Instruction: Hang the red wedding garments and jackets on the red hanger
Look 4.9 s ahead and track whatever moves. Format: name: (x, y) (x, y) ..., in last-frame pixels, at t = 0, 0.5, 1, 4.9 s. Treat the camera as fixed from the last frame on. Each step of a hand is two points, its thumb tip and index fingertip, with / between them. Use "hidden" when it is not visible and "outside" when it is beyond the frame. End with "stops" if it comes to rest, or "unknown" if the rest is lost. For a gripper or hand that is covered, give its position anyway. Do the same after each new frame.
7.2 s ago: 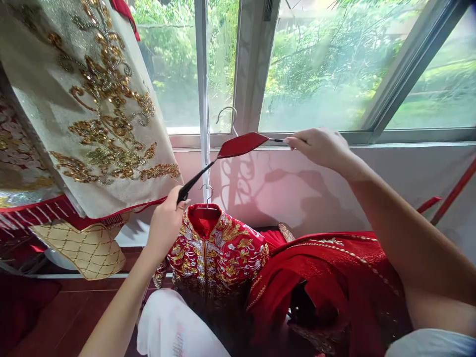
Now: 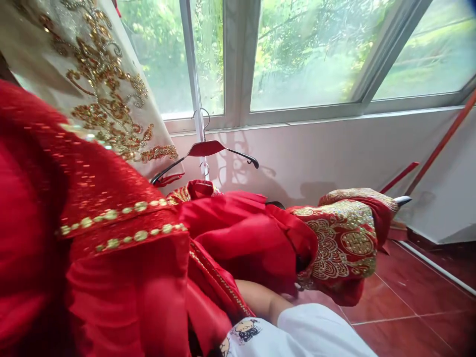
red pleated skirt with gold embroidery: hidden hidden (194, 212) (231, 222)

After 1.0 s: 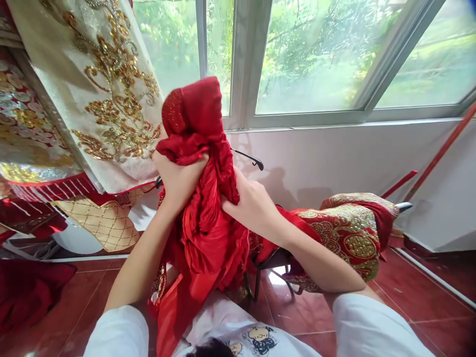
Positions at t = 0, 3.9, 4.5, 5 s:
red hanger with black arms: (247, 158) (216, 151) (212, 148) (218, 147)
red pleated skirt with gold embroidery: (205, 208) (235, 221) (229, 218) (229, 215)
left hand: (201, 147)/(188, 152) (179, 174)/(179, 171) (250, 150)/(247, 151) (252, 150)/(251, 155)
right hand: (219, 195)/(220, 169) (266, 161)/(268, 171) (267, 155)/(263, 166) (279, 163)/(274, 154)

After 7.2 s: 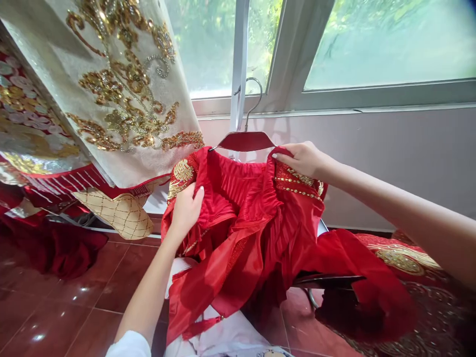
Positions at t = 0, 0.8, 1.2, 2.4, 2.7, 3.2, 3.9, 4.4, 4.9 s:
red pleated skirt with gold embroidery: (242, 228) (241, 224) (243, 226) (247, 224) (246, 220) (249, 220) (247, 215) stops
left hand: (204, 189)/(200, 195) (229, 201)/(227, 202) (231, 246)/(224, 229) (241, 228)/(241, 222) (236, 224)/(241, 218) (252, 229)/(249, 232) (239, 229)/(242, 224) (245, 234)/(249, 229) (227, 235)/(232, 246)
right hand: (275, 157)/(274, 161) (269, 179)/(280, 178) (257, 204)/(259, 216) (257, 229)/(264, 238) (256, 219)/(259, 213) (251, 217)/(250, 222) (255, 234)/(261, 242) (245, 227)/(255, 239) (244, 234)/(251, 239)

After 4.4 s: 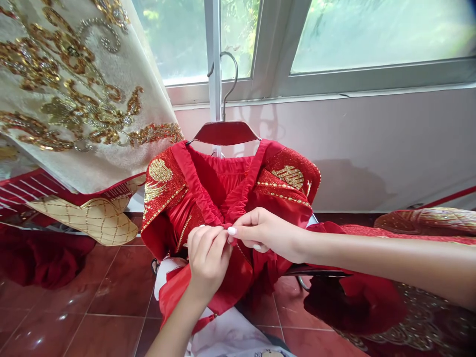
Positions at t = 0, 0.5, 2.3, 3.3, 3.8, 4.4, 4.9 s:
left hand: (228, 238)/(232, 233) (206, 243)/(212, 255) (157, 201)/(148, 197) unknown
right hand: (224, 235)/(238, 245) (223, 243)/(233, 246) (276, 169)/(283, 175) (283, 173)/(291, 179) (284, 173)/(290, 181) (276, 188)/(284, 189) (257, 185)/(248, 188)

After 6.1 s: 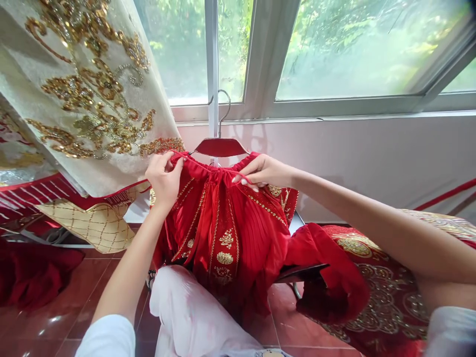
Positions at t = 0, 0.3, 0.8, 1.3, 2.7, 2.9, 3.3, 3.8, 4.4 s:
left hand: (181, 160)/(180, 158) (229, 167)/(222, 172) (224, 179)/(225, 180) (201, 178)/(200, 180) (186, 153)/(178, 164) (178, 147)/(167, 166) (186, 161)/(186, 158) (198, 188)/(196, 186) (204, 206)/(200, 201)
right hand: (239, 183)/(231, 184) (230, 166)/(222, 166) (228, 175)/(224, 180) (242, 179)/(245, 179) (247, 159)/(256, 169) (255, 149)/(259, 164) (257, 155)/(250, 150) (231, 194)/(242, 187) (246, 198)/(251, 199)

